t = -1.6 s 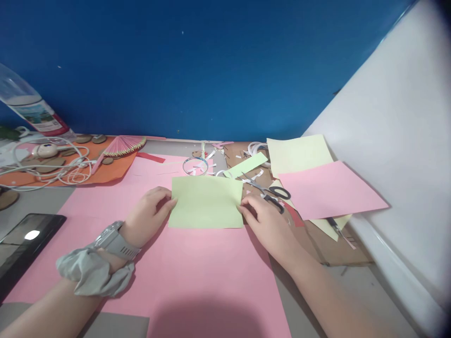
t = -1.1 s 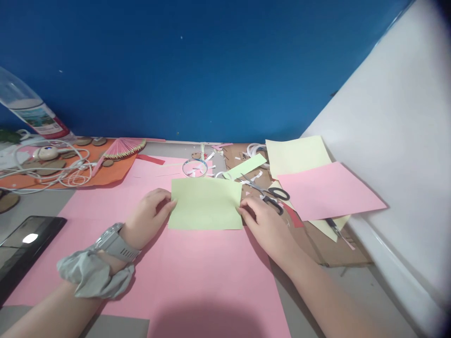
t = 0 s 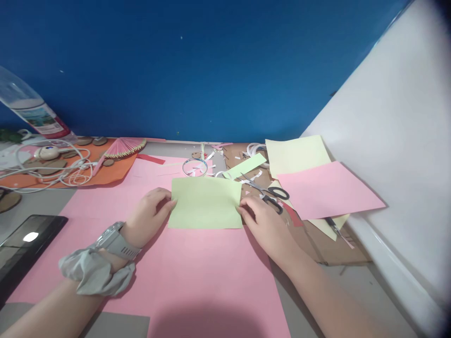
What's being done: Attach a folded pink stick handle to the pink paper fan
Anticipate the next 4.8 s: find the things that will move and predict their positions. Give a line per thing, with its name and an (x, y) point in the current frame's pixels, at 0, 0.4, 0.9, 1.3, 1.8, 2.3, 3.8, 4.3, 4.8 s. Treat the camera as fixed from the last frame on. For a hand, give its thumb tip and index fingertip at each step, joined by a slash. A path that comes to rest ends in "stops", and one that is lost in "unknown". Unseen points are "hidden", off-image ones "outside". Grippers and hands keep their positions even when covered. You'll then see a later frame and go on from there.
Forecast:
light green rectangular paper sheet: (206, 203) (206, 203) (206, 201) (206, 198) (207, 192) (176, 157) (174, 170) (130, 161) (130, 159)
left hand: (175, 200)/(173, 205) (175, 200)/(172, 206) (174, 200)/(172, 205) (175, 199)/(174, 201) (171, 198)/(177, 197) (159, 186)/(161, 183) (169, 192)/(169, 188) (137, 180)/(143, 179) (158, 187)/(157, 195)
right hand: (243, 207)/(243, 213) (242, 207)/(242, 213) (242, 207)/(243, 213) (245, 204)/(244, 208) (237, 206)/(240, 213) (258, 196)/(247, 210) (240, 204)/(239, 213) (210, 178)/(203, 178) (198, 169)/(199, 171)

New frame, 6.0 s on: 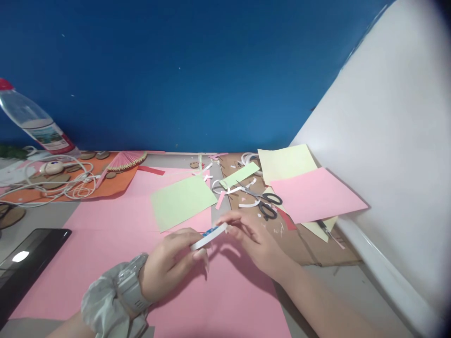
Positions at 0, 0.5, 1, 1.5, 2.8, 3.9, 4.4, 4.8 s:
thin roll of double-sided tape: (209, 236) (186, 226) (184, 224) (183, 225) (198, 224) (218, 212) (232, 207) (244, 198)
left hand: (203, 249)/(211, 256) (197, 243)/(189, 253) (195, 239)/(190, 249) (197, 238)/(196, 243) (193, 231)/(211, 238) (181, 215)/(183, 220) (186, 226)/(185, 234) (186, 227)/(185, 240)
right hand: (229, 226)/(220, 222) (214, 255)/(194, 233) (210, 259)/(194, 229) (210, 260)/(194, 233) (204, 256)/(198, 228) (224, 235)/(225, 239) (234, 222)/(235, 227) (242, 212)/(243, 215)

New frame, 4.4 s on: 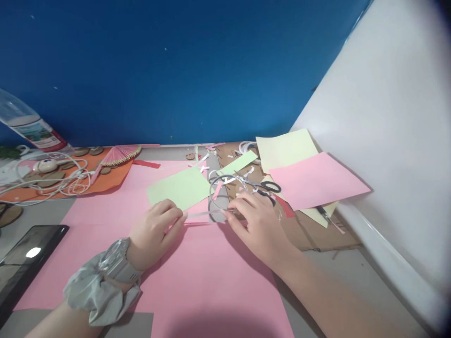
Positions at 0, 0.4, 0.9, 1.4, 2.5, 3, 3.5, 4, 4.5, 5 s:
thin roll of double-sided tape: (228, 196) (241, 187) (244, 182) (249, 182) (226, 179) (220, 183) (219, 179) (217, 181) stops
left hand: (181, 217)/(182, 225) (182, 218)/(181, 231) (175, 211)/(172, 221) (169, 199)/(168, 208) (160, 206)/(156, 218) (158, 201)/(157, 213) (159, 208)/(156, 218) (158, 216)/(152, 228) stops
right hand: (230, 212)/(231, 216) (239, 201)/(240, 204) (243, 197)/(240, 198) (248, 192)/(245, 196) (222, 182)/(221, 188) (217, 185)/(220, 192) (219, 185)/(219, 191) (215, 190)/(216, 197) stops

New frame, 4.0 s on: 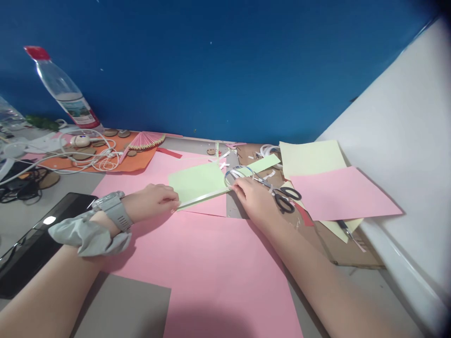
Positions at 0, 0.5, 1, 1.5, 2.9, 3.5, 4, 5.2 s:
left hand: (180, 201)/(172, 212) (180, 204)/(172, 213) (180, 205)/(170, 213) (181, 205)/(170, 213) (179, 204)/(170, 214) (179, 206)/(173, 214) (179, 208)/(176, 213) (182, 234)/(184, 202)

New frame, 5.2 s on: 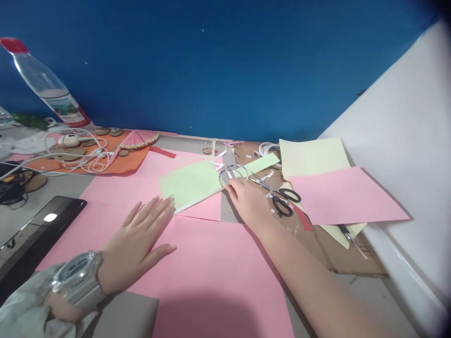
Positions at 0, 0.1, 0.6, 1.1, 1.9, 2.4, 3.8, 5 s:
thin roll of double-sided tape: (233, 177) (233, 178) (234, 174) (232, 171) (231, 169) (229, 166) stops
left hand: (173, 240)/(176, 206) (173, 248)/(178, 211) (176, 249)/(178, 209) (175, 253)/(178, 210) (185, 246)/(186, 200) (185, 253)/(186, 201) stops
right hand: (230, 187)/(230, 192) (229, 187)/(230, 193) (229, 184)/(231, 189) (227, 184)/(230, 188) (226, 183)/(228, 186) stops

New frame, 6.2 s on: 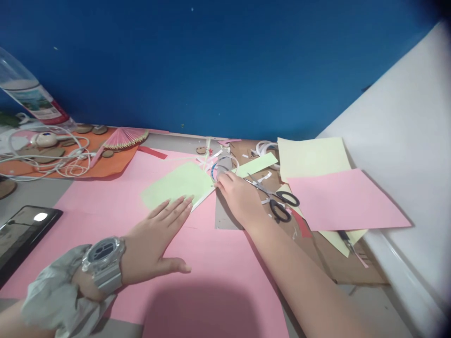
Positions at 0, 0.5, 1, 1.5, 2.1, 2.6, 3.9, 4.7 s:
left hand: (191, 271)/(195, 207) (192, 269)/(196, 207) (193, 268)/(196, 208) (192, 270)/(195, 208) (199, 247)/(203, 199) (204, 251)/(205, 198) stops

